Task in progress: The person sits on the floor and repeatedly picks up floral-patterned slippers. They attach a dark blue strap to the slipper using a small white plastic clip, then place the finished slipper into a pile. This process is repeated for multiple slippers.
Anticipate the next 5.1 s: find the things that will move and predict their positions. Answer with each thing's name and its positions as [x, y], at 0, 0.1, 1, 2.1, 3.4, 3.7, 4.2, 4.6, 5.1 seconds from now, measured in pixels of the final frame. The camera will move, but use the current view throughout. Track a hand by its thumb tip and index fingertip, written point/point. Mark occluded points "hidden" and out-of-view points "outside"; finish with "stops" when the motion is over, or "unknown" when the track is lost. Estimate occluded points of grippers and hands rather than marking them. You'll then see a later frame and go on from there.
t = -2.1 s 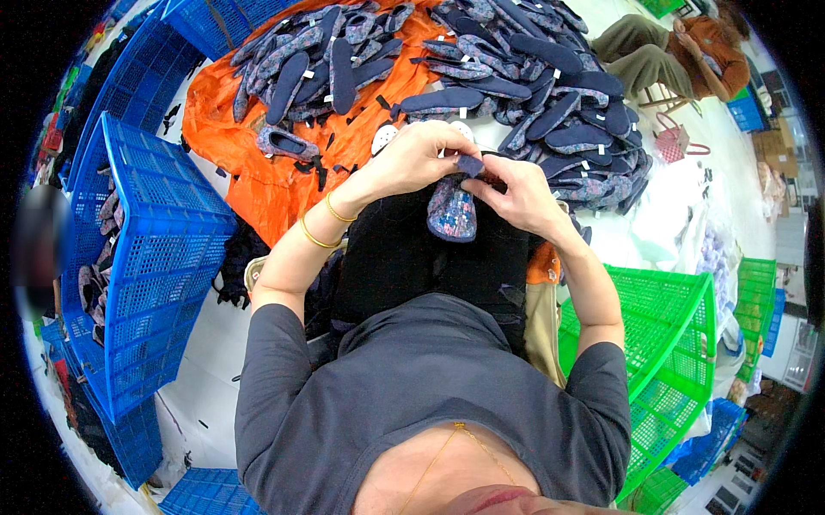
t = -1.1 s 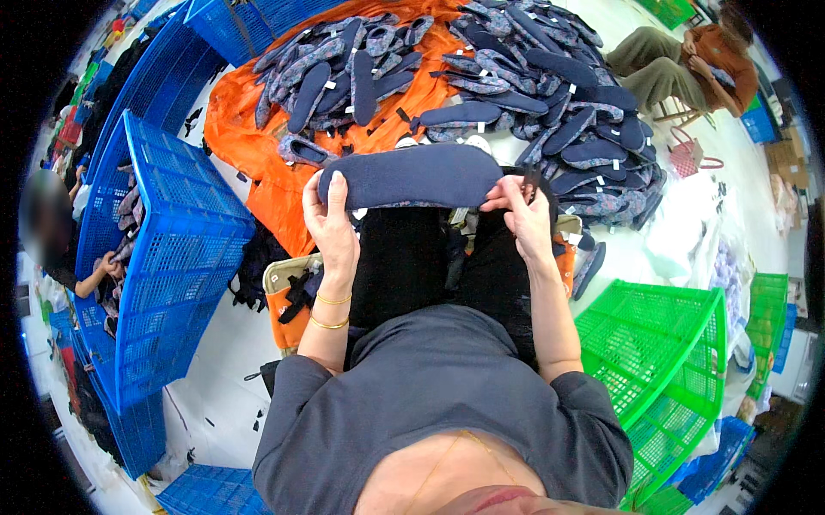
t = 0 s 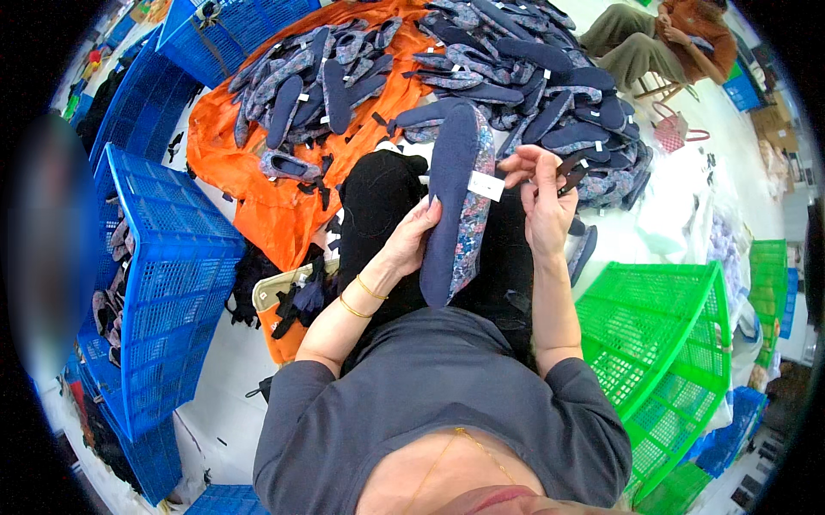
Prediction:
floral slipper with navy sole: [458, 203] [453, 206] [302, 62] stops
floral slipper with navy sole: hidden hidden [558, 168] [480, 100] [455, 213] [455, 204] [451, 203] [451, 206] [450, 209]
small dark thread snips: [571, 173] [556, 177] hidden [489, 181] [517, 173] [511, 193] [501, 190] stops
left hand: [437, 202]/[456, 192] [434, 206]/[454, 193] [411, 136]/[417, 128] [477, 120]/[478, 116] [475, 186]/[471, 171] [484, 180]/[476, 170] [478, 176]/[465, 170] [477, 180]/[468, 175] [479, 180]/[467, 176]
right hand: [548, 156]/[519, 148] [532, 162]/[507, 159] [565, 171]/[562, 174] [510, 123]/[496, 135] [483, 193]/[488, 172] [506, 201]/[505, 184] [480, 194]/[492, 181] [474, 195]/[489, 181] [471, 197]/[485, 184]

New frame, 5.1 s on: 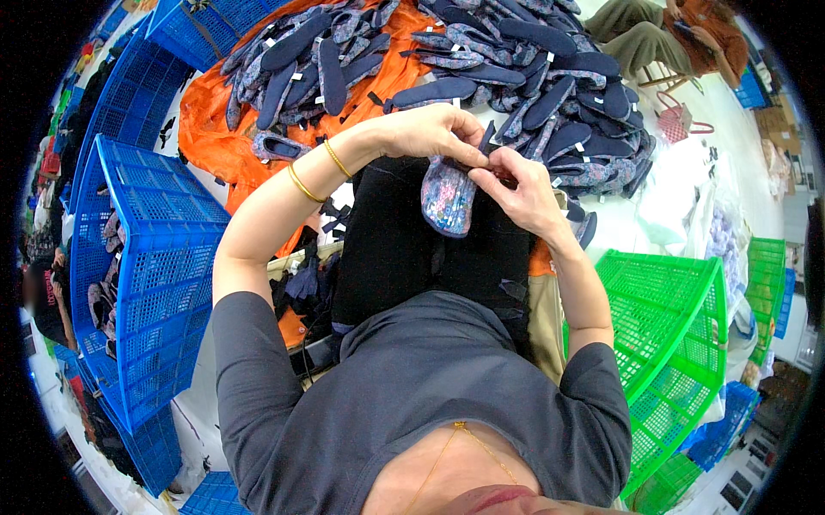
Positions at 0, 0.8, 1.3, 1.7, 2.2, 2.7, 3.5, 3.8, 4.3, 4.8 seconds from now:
floral slipper with navy sole: [449, 194] [435, 145] [414, 139] [429, 111] [393, 157] [424, 195] [440, 203] [301, 6] hidden hidden
floral slipper with navy sole: hidden hidden hidden hidden hidden hidden hidden hidden [576, 175] [546, 112]
small dark thread snips: [500, 175] [459, 259] [545, 198] [501, 216] [525, 201] [480, 142] [500, 136] [596, 144] [584, 134] [574, 125]
left hand: [480, 164]/[467, 160] [421, 183]/[420, 148] [413, 158]/[417, 139] [412, 130]/[375, 94] [386, 193]/[422, 156] [401, 229]/[438, 200] [405, 237]/[437, 203] [281, 49]/[285, 42] [383, 109]/[390, 100] [408, 107]/[416, 96]
right hand: [471, 182]/[486, 168] [451, 245]/[437, 233] [517, 184]/[507, 194] [471, 200]/[482, 172] [496, 187]/[498, 178] [480, 160]/[484, 143] [500, 139]/[500, 139] [608, 119]/[592, 124] [537, 170]/[542, 178] [563, 122]/[561, 120]

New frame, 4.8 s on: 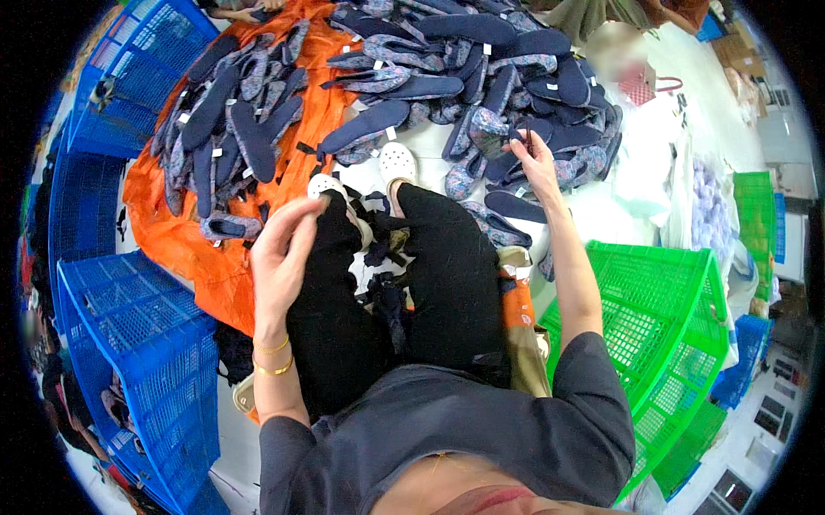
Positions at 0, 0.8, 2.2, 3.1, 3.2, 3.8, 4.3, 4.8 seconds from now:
floral slipper with navy sole: [491, 133] [384, 315] [357, 356] [360, 355] [361, 353] [365, 333] [367, 329] [365, 338]
small dark thread snips: [527, 142] [443, 250] [387, 314] [372, 318] [374, 314] [409, 295] [410, 292] [386, 315]
left hand: [311, 223]/[317, 203] [392, 327]/[379, 280] [339, 329]/[333, 314] [341, 323]/[335, 310] [342, 321]/[337, 308] [365, 351]/[351, 314] [370, 335]/[372, 312] [367, 340]/[369, 317]
right hand: [513, 141]/[511, 138] [407, 268]/[402, 264] [386, 328]/[382, 301] [366, 337]/[373, 307] [367, 333]/[373, 304] [384, 321]/[382, 302] [401, 299]/[390, 275] [380, 327]/[380, 304]

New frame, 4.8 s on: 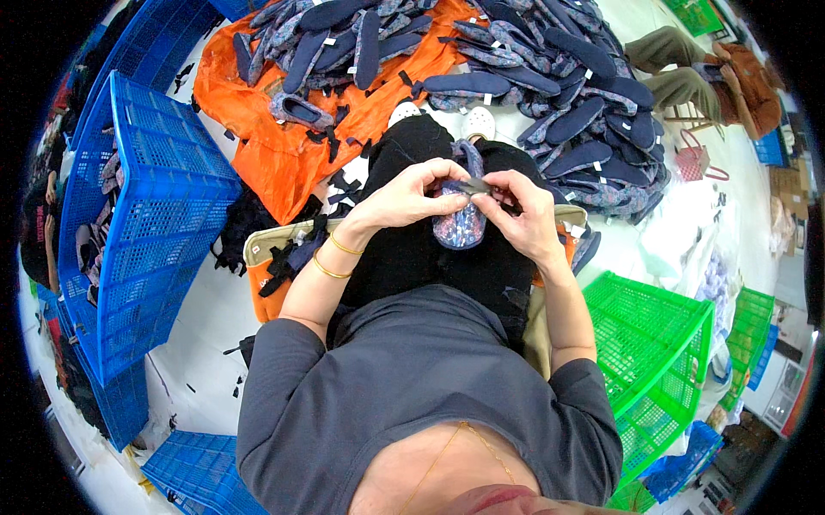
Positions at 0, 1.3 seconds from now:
floral slipper with navy sole: [460, 203] [464, 169]
small dark thread snips: [487, 192] [521, 242]
left hand: [465, 202]/[471, 188] [454, 186]/[462, 154]
right hand: [477, 200]/[486, 180] [488, 228]/[497, 210]

